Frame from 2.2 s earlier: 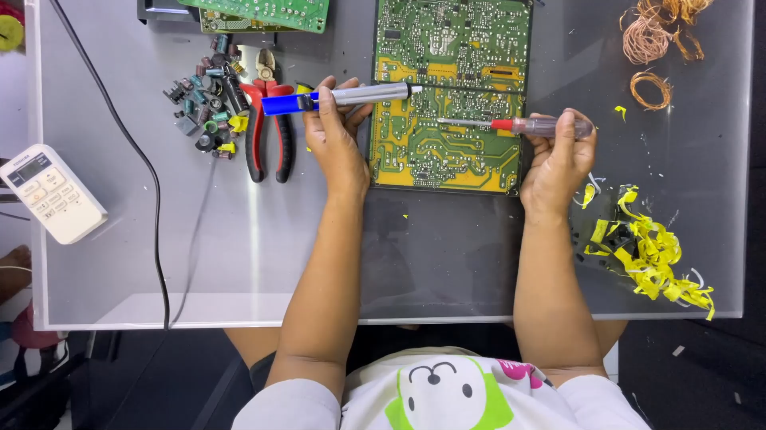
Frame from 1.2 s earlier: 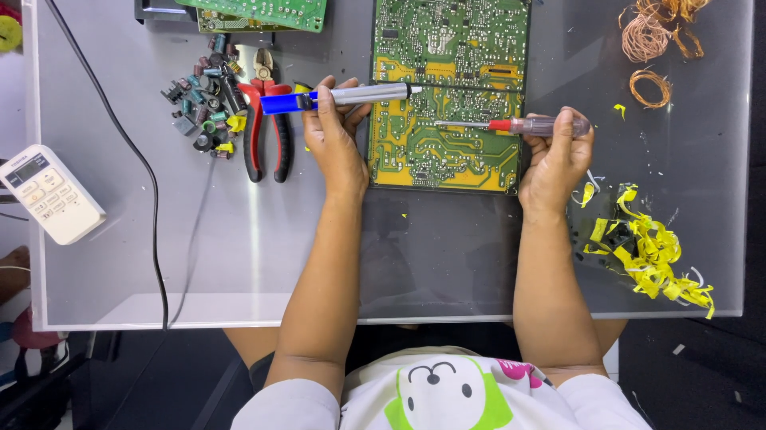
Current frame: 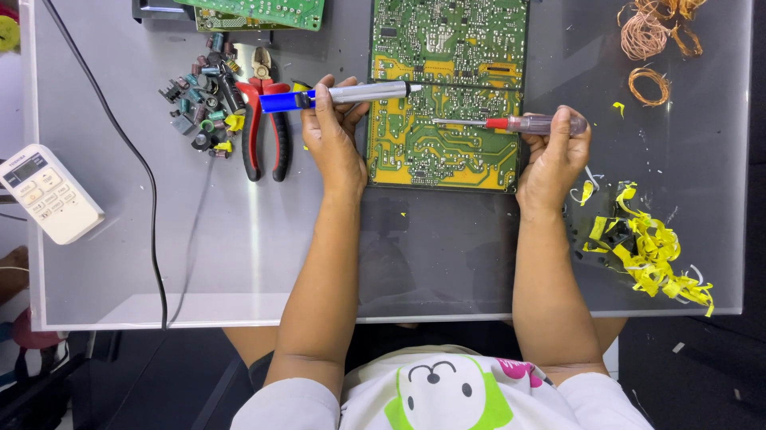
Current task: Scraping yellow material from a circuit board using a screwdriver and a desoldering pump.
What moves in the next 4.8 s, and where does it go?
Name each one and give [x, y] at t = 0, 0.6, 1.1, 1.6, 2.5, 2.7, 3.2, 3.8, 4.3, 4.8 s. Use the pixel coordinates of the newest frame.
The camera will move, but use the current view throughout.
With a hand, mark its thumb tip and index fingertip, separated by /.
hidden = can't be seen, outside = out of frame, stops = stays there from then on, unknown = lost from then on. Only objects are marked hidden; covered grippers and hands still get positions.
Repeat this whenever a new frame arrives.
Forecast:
left hand: [318, 91]/[330, 80] [317, 90]/[331, 81] [318, 90]/[332, 81] [318, 89]/[332, 81] [321, 88]/[332, 81] [321, 88]/[332, 81] [321, 88]/[332, 80] [336, 90]/[332, 80] [341, 91]/[336, 78] [342, 92]/[335, 78]

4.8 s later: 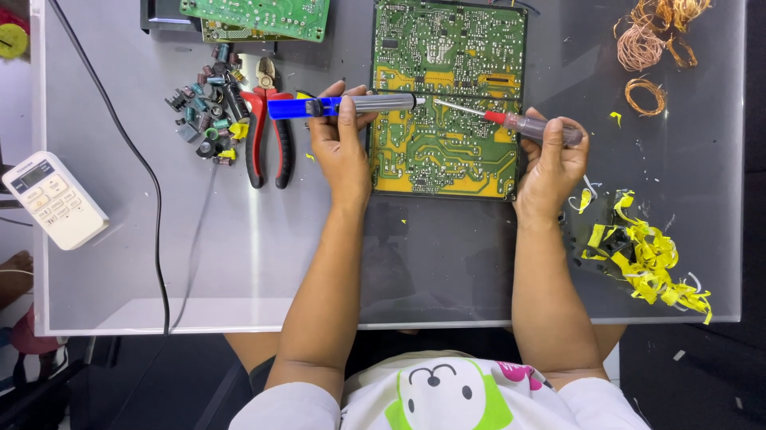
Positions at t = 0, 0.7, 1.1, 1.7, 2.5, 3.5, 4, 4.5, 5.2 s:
screwdriver with clear and red handle: [509, 119] [535, 123] [543, 126] [543, 125] [537, 130] [531, 130] [530, 131] stops
right hand: [559, 119]/[562, 121] [594, 124]/[588, 125] [604, 125]/[598, 125] [601, 125]/[595, 125] [597, 123]/[591, 122] [587, 120]/[583, 121] stops

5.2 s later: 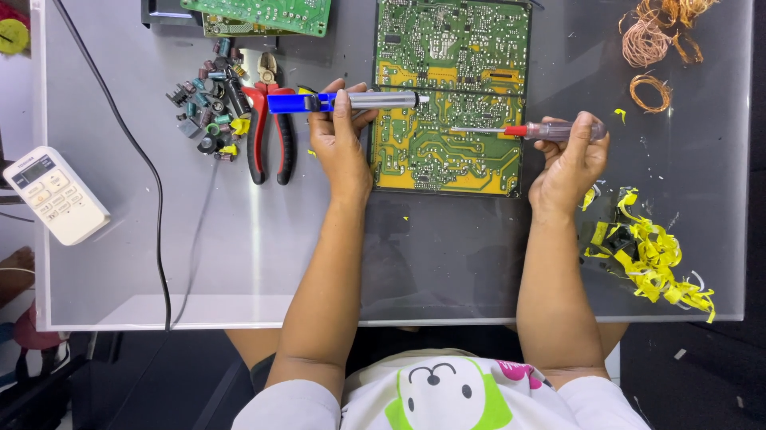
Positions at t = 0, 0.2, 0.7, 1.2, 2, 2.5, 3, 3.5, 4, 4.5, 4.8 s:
screwdriver with clear and red handle: [528, 130] [518, 130] [513, 132] [511, 136] [510, 136] [504, 137] [519, 129] [515, 128] stops
right hand: [587, 117]/[583, 118] [574, 118]/[572, 117] [569, 117]/[567, 118] [568, 118]/[564, 117] [570, 118]/[563, 117] [551, 118]/[557, 113] [571, 117]/[572, 115] [566, 116]/[568, 116] stops

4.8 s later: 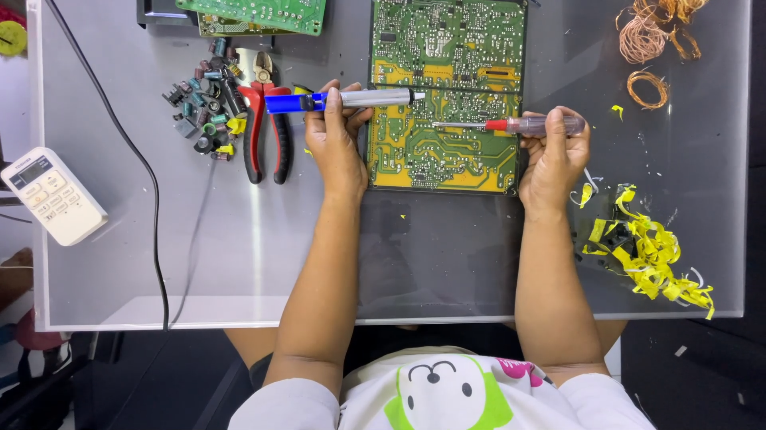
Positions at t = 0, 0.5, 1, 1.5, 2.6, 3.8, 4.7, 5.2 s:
blue and silver desoldering pump: [345, 99] [345, 100] [345, 98] [345, 99] [345, 99] [339, 63] [348, 52] [353, 53]
screwdriver with clear and red handle: [509, 124] [508, 124] [508, 123] [508, 123] [515, 120] [515, 77] stops
left hand: [333, 91]/[335, 86] [333, 91]/[335, 86] [330, 93]/[335, 83] [330, 92]/[334, 84] [332, 91]/[334, 86] [346, 57]/[335, 45] [348, 48]/[343, 35] [357, 50]/[350, 34]
right hand: [558, 110]/[560, 110] [558, 110]/[558, 110] [556, 111]/[558, 112] [556, 111]/[558, 112] [564, 112]/[568, 111] [563, 76]/[575, 78] [558, 76]/[566, 75] [566, 75]/[574, 74]

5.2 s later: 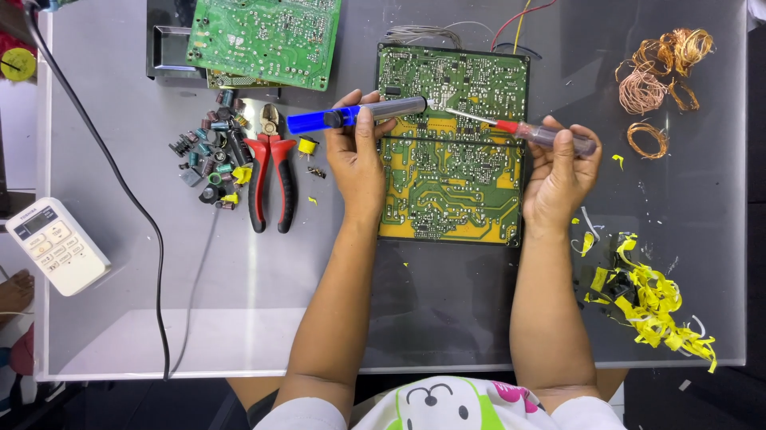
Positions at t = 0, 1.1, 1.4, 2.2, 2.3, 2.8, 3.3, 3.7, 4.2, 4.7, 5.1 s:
blue and silver desoldering pump: [360, 113] [363, 112] [364, 114] [372, 118] [372, 119] [373, 117] [373, 117] [374, 118] [373, 118] [376, 121] [379, 140]
screwdriver with clear and red handle: [519, 129] [520, 124] [521, 130] [546, 146] [559, 149] [574, 165] [565, 159] [557, 156] [555, 156] [568, 170] [508, 217]
left hand: [364, 111]/[357, 95] [365, 112]/[359, 94] [362, 112]/[358, 95] [371, 110]/[369, 96] [370, 111]/[368, 97] [372, 112]/[373, 95] [372, 111]/[372, 95] [373, 111]/[372, 94] [373, 112]/[372, 95] [375, 114]/[375, 97] [390, 140]/[380, 116]
right hand: [569, 132]/[577, 130] [566, 131]/[574, 130] [573, 131]/[579, 130] [607, 139]/[608, 136] [623, 147]/[621, 145] [640, 152]/[638, 149] [631, 146]/[630, 142] [623, 145]/[620, 142] [619, 145]/[620, 139] [599, 162]/[649, 157] [499, 249]/[511, 246]

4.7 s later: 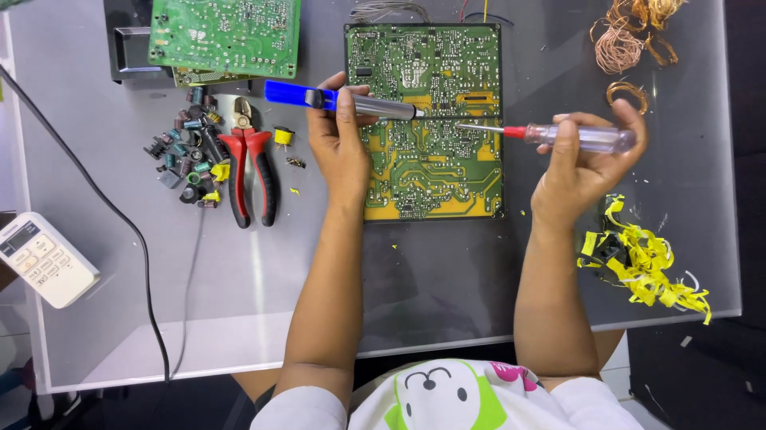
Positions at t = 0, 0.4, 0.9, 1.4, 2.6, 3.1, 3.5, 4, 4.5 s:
blue and silver desoldering pump: [345, 103] [348, 121] [366, 186] [350, 192] [348, 185] [349, 192] [349, 190] [348, 190] [316, 195]
screwdriver with clear and red handle: [542, 134] [484, 187] [508, 196] [487, 201] [490, 186] [513, 179] [501, 168] [477, 176] [458, 159]
left hand: [342, 95]/[341, 79] [358, 120]/[346, 97] [382, 198]/[364, 176] [360, 204]/[343, 184] [358, 204]/[339, 179] [349, 203]/[340, 183] [348, 203]/[341, 186] [348, 203]/[342, 186] [316, 193]/[326, 176]
right hand: [571, 122]/[620, 111] [480, 219]/[490, 215] [523, 227]/[532, 203] [505, 229]/[514, 210] [522, 202]/[539, 189] [556, 185]/[560, 179] [546, 173]/[549, 167] [496, 199]/[509, 184] [460, 182]/[461, 170]

